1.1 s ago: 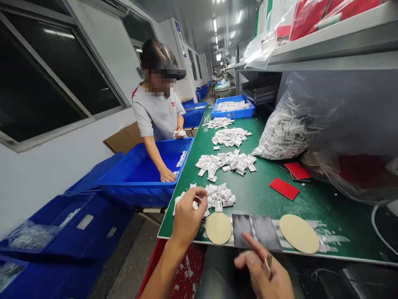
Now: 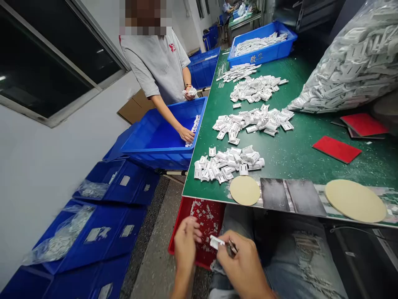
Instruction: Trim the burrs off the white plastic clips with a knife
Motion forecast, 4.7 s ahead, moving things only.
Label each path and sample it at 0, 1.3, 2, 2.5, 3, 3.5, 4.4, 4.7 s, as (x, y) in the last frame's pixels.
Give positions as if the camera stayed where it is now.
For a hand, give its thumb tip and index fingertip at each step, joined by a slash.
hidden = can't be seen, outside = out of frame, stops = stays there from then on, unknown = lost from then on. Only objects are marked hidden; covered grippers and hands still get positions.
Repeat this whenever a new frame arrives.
metal trimming knife: (232, 248) (263, 255) (264, 255) (268, 264) (272, 257) (264, 257) (265, 256) (267, 262)
white plastic clip: (216, 243) (244, 251) (247, 249) (249, 247) (252, 250) (250, 254) (251, 247) (254, 248)
left hand: (195, 217)/(200, 221) (249, 243)/(247, 237) (252, 241)/(248, 235) (253, 238)/(249, 233) (252, 241)/(253, 232) (251, 241)/(252, 241) (254, 238)/(255, 238) (257, 235)/(258, 235)
right hand: (217, 242)/(215, 250) (248, 267)/(277, 261) (254, 265)/(281, 266) (258, 273)/(282, 274) (255, 254)/(259, 276) (249, 268)/(275, 262) (251, 263)/(282, 265) (253, 264)/(283, 269)

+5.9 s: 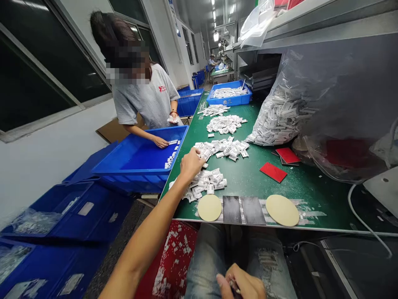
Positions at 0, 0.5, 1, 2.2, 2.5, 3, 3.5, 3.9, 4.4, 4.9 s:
metal trimming knife: hidden (243, 256) (217, 274) (211, 264) (213, 261) (215, 260) (217, 269) (221, 264) (212, 273) (211, 268)
white plastic clip: hidden (222, 255) (198, 263) (196, 259) (198, 259) (199, 258) (201, 257) (204, 252) (198, 268) (198, 269)
left hand: (205, 156)/(202, 152) (218, 272)/(226, 275) (191, 258)/(197, 259) (202, 250)/(202, 245) (203, 252)/(203, 245) (204, 249)/(203, 244) (205, 249)/(205, 243) (205, 250)/(206, 243) (200, 248)/(205, 258) (201, 248)/(204, 262)

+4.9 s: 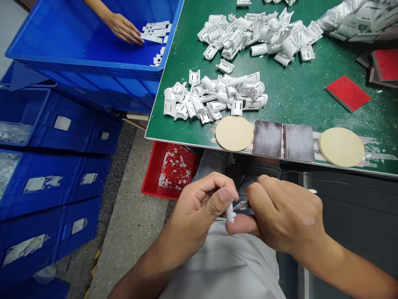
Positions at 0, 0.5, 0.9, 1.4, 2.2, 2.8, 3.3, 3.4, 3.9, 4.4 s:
metal trimming knife: (242, 205) (242, 211) (260, 211) (290, 212) (219, 198) (244, 188) (259, 198) (260, 198) (257, 196) (267, 206)
white plastic clip: (229, 210) (232, 205) (251, 70) hidden hidden hidden hidden hidden hidden hidden
white plastic clip: hidden hidden hidden hidden (202, 181) (217, 177) (240, 192) (243, 196) (242, 193) (241, 186)
left hand: (233, 186)/(235, 201) (235, 184)/(238, 199) (265, 80)/(261, 74) (234, 49)/(231, 47) (196, 172)/(203, 173) (204, 173)/(205, 163) (243, 179)/(245, 176) (245, 182)/(247, 179) (245, 180)/(245, 179) (244, 176)/(243, 173)
right hand: (228, 225)/(257, 210) (231, 224)/(255, 214) (258, 228)/(248, 215) (283, 217)/(268, 219) (206, 190)/(203, 192) (221, 181)/(218, 189) (244, 216)/(266, 201) (245, 215)/(269, 204) (244, 214)/(265, 205) (251, 220)/(255, 212)

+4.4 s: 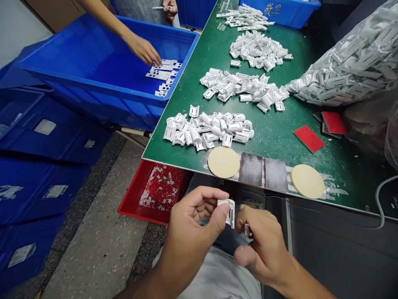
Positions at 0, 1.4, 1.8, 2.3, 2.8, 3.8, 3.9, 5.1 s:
metal trimming knife: (248, 233) (240, 225) (241, 230) (261, 233) (254, 219) (184, 235) (182, 234) (226, 229)
white plastic clip: (228, 213) (229, 224) (231, 224) hidden hidden hidden hidden hidden
white plastic clip: hidden hidden hidden hidden (203, 83) (175, 218) (171, 219) (210, 225)
left hand: (230, 204)/(230, 200) (236, 205)/(234, 208) (237, 206)/(234, 207) (233, 114)/(233, 112) (205, 93)/(206, 91) (167, 212)/(173, 210) (160, 213)/(165, 213) (213, 207)/(213, 205)
right hand: (234, 247)/(238, 238) (228, 237)/(252, 233) (230, 240)/(250, 237) (249, 247)/(246, 238) (240, 212)/(244, 222) (175, 224)/(174, 236) (171, 223)/(171, 237) (209, 248)/(237, 234)

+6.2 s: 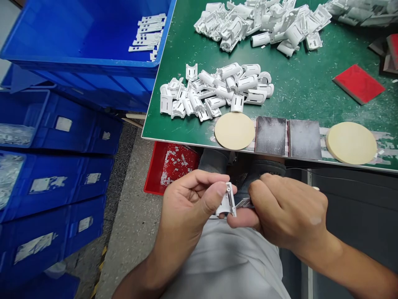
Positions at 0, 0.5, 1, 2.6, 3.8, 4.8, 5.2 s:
metal trimming knife: (244, 203) (246, 211) (258, 211) (259, 220) hidden (209, 217) (194, 210)
white plastic clip: (226, 200) (228, 200) (233, 211) (204, 165) hidden hidden hidden
white plastic clip: hidden hidden hidden hidden (237, 23) (196, 194) (185, 199)
left hand: (226, 182)/(226, 180) (227, 181)/(227, 180) (232, 192)/(238, 194) (201, 147)/(207, 156) outside/(242, 20) (187, 190)/(196, 185) (180, 190)/(192, 192)
right hand: (229, 212)/(260, 210) (232, 228)/(261, 217) (237, 207)/(242, 217) (258, 236)/(254, 225) unknown

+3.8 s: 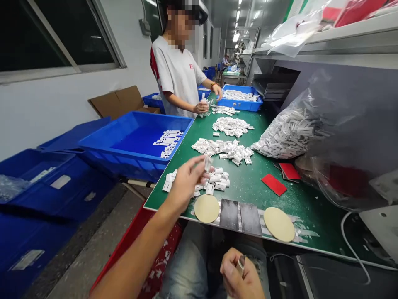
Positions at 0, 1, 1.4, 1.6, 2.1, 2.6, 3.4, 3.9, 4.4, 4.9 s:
metal trimming knife: hidden (178, 294) (164, 294) outside (185, 288) outside outside outside outside outside
white plastic clip: (206, 164) (172, 266) (159, 277) (151, 290) (171, 269) (174, 259) outside outside outside outside
left hand: (208, 162)/(209, 160) (165, 261)/(174, 256) (158, 263)/(167, 269) (135, 258)/(146, 259) (170, 264)/(176, 260) (183, 254)/(181, 236) outside outside outside (212, 291)/outside

